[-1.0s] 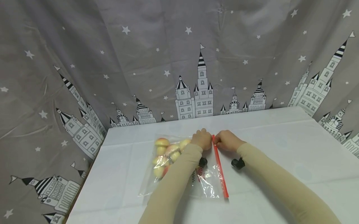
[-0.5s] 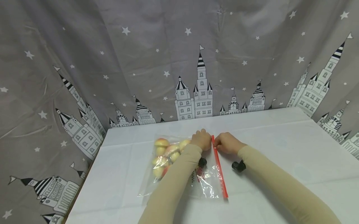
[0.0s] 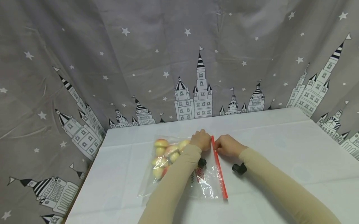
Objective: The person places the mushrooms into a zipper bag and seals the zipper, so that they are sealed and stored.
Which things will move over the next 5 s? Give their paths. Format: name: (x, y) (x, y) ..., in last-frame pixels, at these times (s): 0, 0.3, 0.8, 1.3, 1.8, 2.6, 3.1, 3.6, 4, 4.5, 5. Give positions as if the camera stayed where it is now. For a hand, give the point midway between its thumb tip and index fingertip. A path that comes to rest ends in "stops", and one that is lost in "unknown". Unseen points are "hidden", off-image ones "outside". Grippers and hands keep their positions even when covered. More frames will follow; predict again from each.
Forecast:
small zipper slider: (215, 149) (215, 153) (216, 157) (216, 160) (217, 164) (218, 169) (218, 173) (219, 177) (220, 180) (220, 183) (220, 187)
right hand: (209, 151) (210, 153) (211, 157) (211, 161) (211, 165) (212, 169) (213, 172) (213, 177) (215, 180) (215, 183) (215, 187)

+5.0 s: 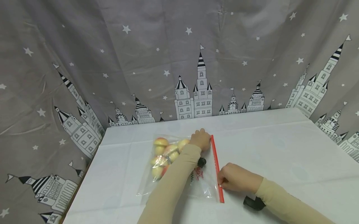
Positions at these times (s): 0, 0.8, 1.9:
small zipper slider: (220, 186) (220, 191) (221, 197)
right hand: (214, 186) (216, 191) (217, 195)

